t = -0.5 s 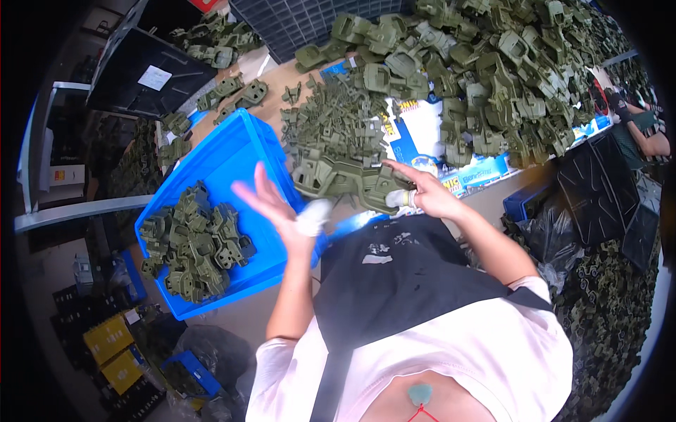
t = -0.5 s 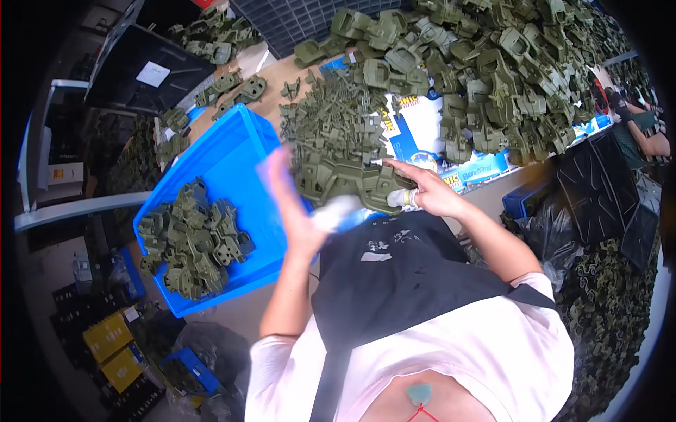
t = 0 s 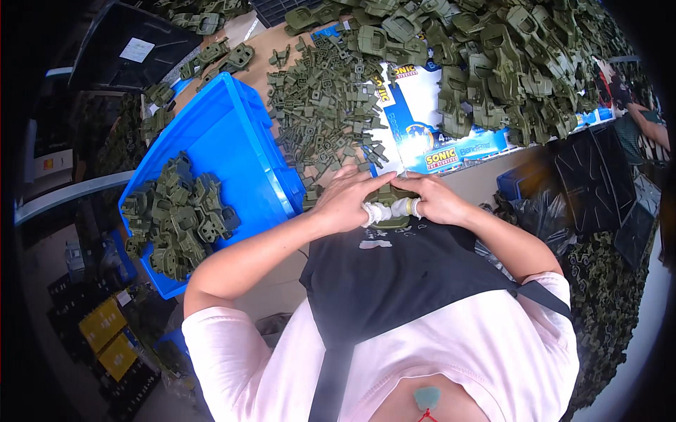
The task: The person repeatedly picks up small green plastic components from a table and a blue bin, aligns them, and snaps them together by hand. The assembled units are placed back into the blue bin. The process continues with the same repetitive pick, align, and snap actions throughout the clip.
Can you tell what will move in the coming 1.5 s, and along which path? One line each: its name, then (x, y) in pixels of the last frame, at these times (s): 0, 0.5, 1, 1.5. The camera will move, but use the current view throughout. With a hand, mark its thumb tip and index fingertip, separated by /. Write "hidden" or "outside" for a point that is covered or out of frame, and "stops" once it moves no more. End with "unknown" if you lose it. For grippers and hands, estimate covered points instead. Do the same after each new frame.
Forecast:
right hand: (410, 204)/(392, 177) (405, 202)/(386, 176) (402, 199)/(385, 180) (394, 203)/(383, 179)

